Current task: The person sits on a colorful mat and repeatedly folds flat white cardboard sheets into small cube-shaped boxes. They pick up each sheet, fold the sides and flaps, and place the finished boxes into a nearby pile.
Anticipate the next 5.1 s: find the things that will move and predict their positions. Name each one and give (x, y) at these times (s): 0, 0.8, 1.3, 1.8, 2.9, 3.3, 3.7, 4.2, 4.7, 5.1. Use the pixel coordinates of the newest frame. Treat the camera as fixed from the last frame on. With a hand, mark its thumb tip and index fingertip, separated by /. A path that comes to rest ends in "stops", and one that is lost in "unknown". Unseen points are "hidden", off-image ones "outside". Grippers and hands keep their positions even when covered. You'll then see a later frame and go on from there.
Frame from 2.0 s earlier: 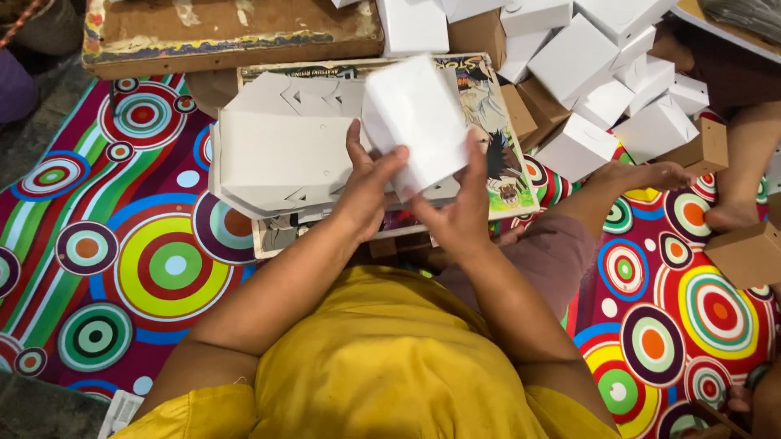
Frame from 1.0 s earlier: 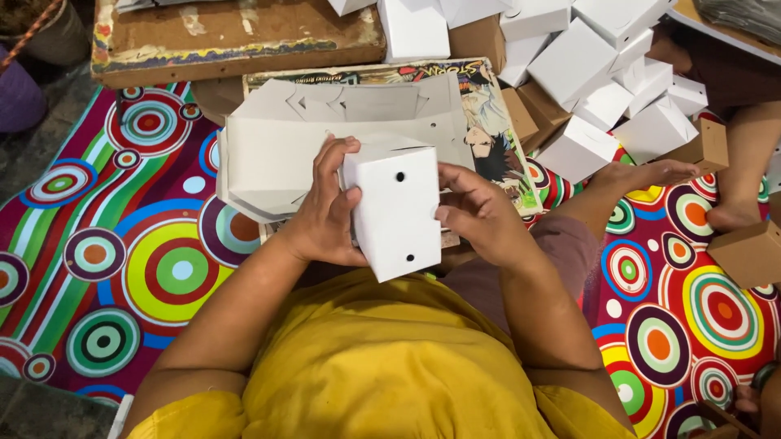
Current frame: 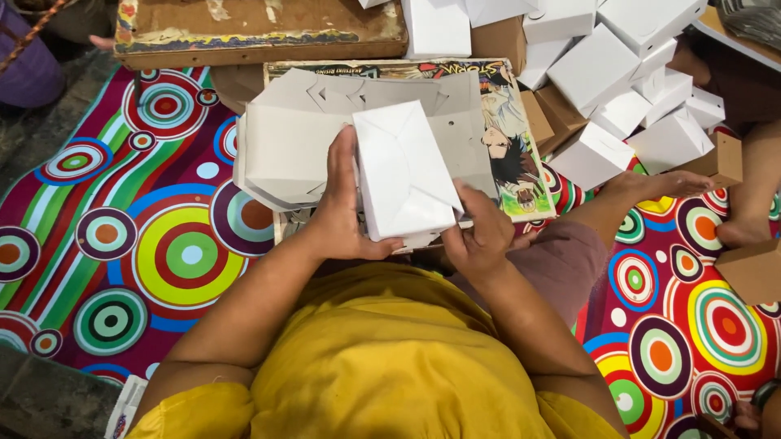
white cardboard box: (404, 173) (412, 207) (393, 150) (400, 159) (372, 124) (384, 121) (384, 121) (378, 143) (384, 139) (378, 145)
white cardboard box: hidden hidden hidden hidden (554, 60) (554, 60) (554, 60) (554, 60) (548, 63) (568, 33)
left hand: (401, 248)/(344, 132) (339, 212)/(360, 152) (304, 134)/(350, 137) (321, 167)/(358, 152) (370, 176)/(372, 176) (378, 178)/(383, 179) (355, 166)/(360, 172) (355, 211)/(343, 181) (433, 175)/(412, 131) (426, 164)/(407, 130)
right hand: (448, 207)/(456, 187) (523, 165)/(517, 170) (429, 200)/(439, 201) (411, 220)/(416, 204) (415, 178)/(415, 183) (404, 184)/(403, 191) (426, 184)/(427, 170) (457, 184)/(461, 148) (574, 77)/(567, 112) (592, 77)/(569, 78)

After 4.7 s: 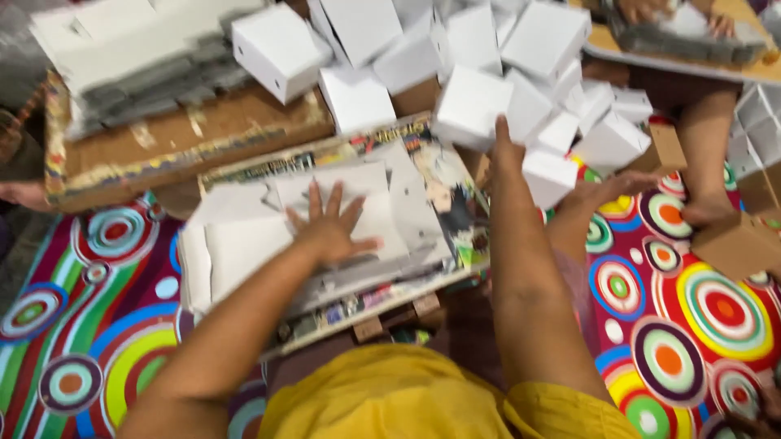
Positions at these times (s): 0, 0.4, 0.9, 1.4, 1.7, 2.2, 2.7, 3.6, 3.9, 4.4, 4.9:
white cardboard box: (320, 232) (319, 235) (232, 281) stops
white cardboard box: (473, 107) (474, 89) (400, 235) (354, 221) (361, 244) (349, 223) (362, 228) (361, 235) (374, 237) (375, 207) (338, 215)
left hand: (385, 243)/(359, 203) (378, 232)/(354, 202) (405, 320)/(342, 206) (380, 277)/(339, 193) (408, 279)/(352, 170) (316, 243)/(348, 214) (325, 258)/(354, 219) (339, 267)/(369, 238) (334, 263)/(366, 236) (306, 248)/(367, 246) (281, 253)/(346, 233)
right hand: (500, 115)/(506, 143) (507, 121)/(490, 123) (427, 200)/(418, 179) (402, 247)/(399, 225) (387, 252)/(386, 235) (417, 222)/(416, 215) (426, 211)/(433, 190) (406, 247)/(407, 225) (452, 222)/(444, 236) (424, 219)/(439, 219) (440, 235)/(445, 226)

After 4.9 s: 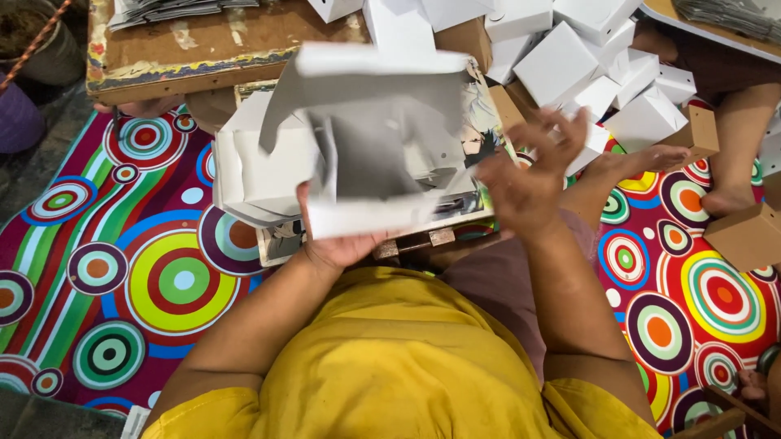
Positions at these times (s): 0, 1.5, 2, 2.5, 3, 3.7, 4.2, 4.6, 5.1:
white cardboard box: (372, 140) (354, 132) (357, 130) (391, 148) (361, 151) (377, 106) stops
white cardboard box: (555, 65) (555, 65) (555, 65) (555, 65) (569, 58) (517, 104) (497, 137) (485, 134) (482, 132)
left hand: (307, 176)/(373, 166) (365, 169)/(367, 171) (331, 171)/(334, 169) (350, 157)/(343, 123) (355, 199)/(348, 138) (403, 133)/(422, 89) (403, 147)/(451, 137) (450, 217)/(435, 160) (399, 224)/(407, 159)
right hand: (471, 177)/(478, 169) (413, 161)/(413, 169) (417, 165)/(414, 169) (440, 142)/(444, 135) (534, 86)/(578, 75) (498, 179)/(535, 121) (499, 191)/(531, 170) (488, 158)/(477, 119) (481, 156)/(467, 117)

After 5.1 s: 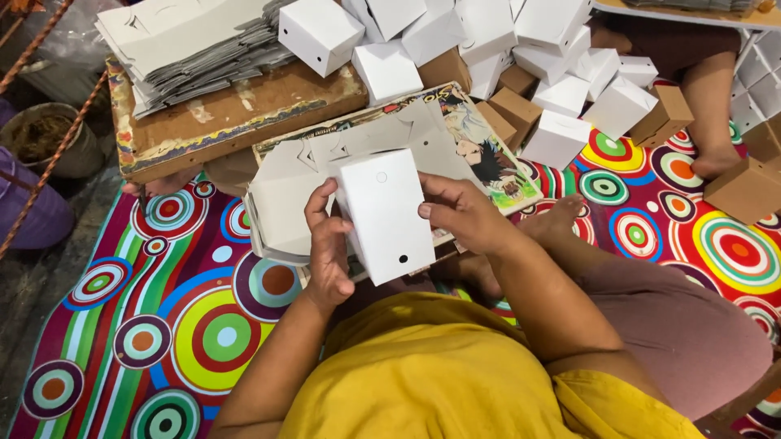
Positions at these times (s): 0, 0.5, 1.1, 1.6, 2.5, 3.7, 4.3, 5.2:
white cardboard box: (384, 216) (369, 210) (371, 175) (375, 161) (346, 176) (311, 202) (302, 247) (260, 221)
white cardboard box: (555, 139) (555, 139) (555, 139) (555, 139) (555, 139) (555, 139) (515, 170) (403, 176)
left hand: (351, 296)/(349, 231) (308, 235)/(314, 196) (298, 197)/(314, 172) (314, 213)/(317, 176) (351, 228)/(357, 222) (294, 280)/(294, 251) (279, 277)/(259, 236) (345, 190)/(390, 175)
right hand: (422, 210)/(402, 176) (450, 181)/(454, 168) (416, 225)/(419, 206) (413, 210)/(417, 215) (380, 218)/(377, 221) (394, 225)/(389, 216) (510, 187)/(524, 147) (444, 206)/(431, 191)

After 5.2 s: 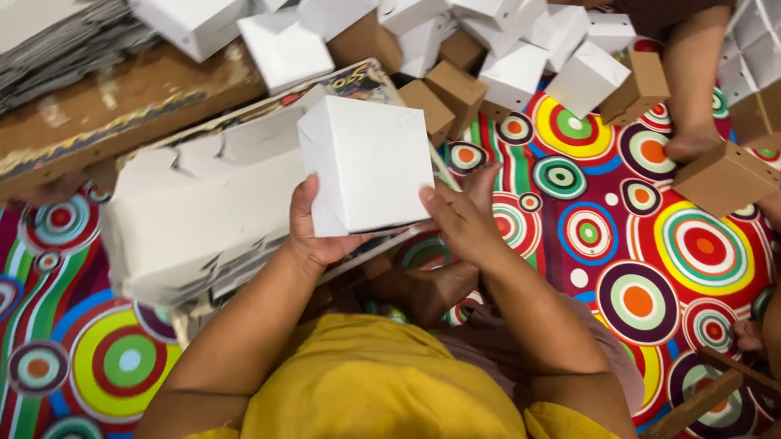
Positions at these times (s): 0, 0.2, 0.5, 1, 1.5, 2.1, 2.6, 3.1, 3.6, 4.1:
white cardboard box: (366, 165) (319, 185) (318, 194) (324, 202) (320, 190) (312, 200) (339, 185) (335, 217) (309, 211) (321, 221)
left hand: (307, 175)/(362, 153) (303, 186)/(345, 166) (327, 207)/(349, 188) (314, 201)/(334, 187) (305, 209)/(329, 188) (323, 223)/(334, 190) (289, 201)/(357, 194) (285, 219)/(363, 203) (270, 216)/(351, 197) (276, 222)/(351, 202)
right hand: (418, 196)/(406, 175) (385, 232)/(390, 194) (416, 190)/(406, 184) (434, 174)/(434, 174) (399, 193)/(409, 201) (392, 205)/(392, 195) (440, 149)/(451, 152) (415, 184)/(430, 183) (401, 220)/(405, 215) (404, 218)/(403, 213)

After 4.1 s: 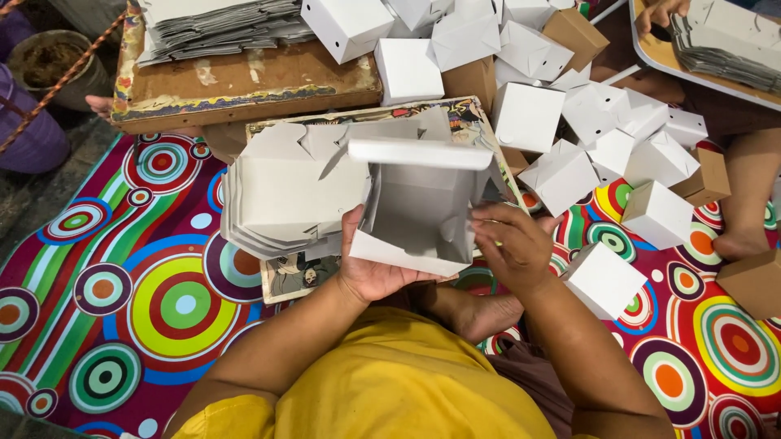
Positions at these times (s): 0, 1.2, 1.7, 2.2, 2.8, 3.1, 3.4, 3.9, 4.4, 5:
white cardboard box: (415, 205) (372, 168) (373, 172) (374, 168) (362, 183) (367, 185) (360, 183) (328, 129) stops
white cardboard box: (466, 37) (466, 37) (466, 37) (466, 37) (466, 37) (466, 37) (466, 22) (455, 13) (415, 108) (416, 129)
left hand: (357, 203)/(425, 203) (376, 207)/(380, 204) (376, 203)/(378, 201) (375, 205)/(378, 206) (319, 198)/(324, 194) (327, 239)/(318, 181) (329, 248)/(319, 196) (369, 179)/(317, 100) (393, 183)/(363, 126) (376, 185)/(397, 171)
right hand: (470, 228)/(472, 223) (434, 198)/(431, 198) (444, 191)/(443, 193) (434, 197)/(434, 199) (459, 193)/(446, 186) (431, 226)/(429, 182) (461, 101)/(455, 60) (457, 60)/(505, 34) (428, 149)/(443, 108) (459, 174)/(450, 158)

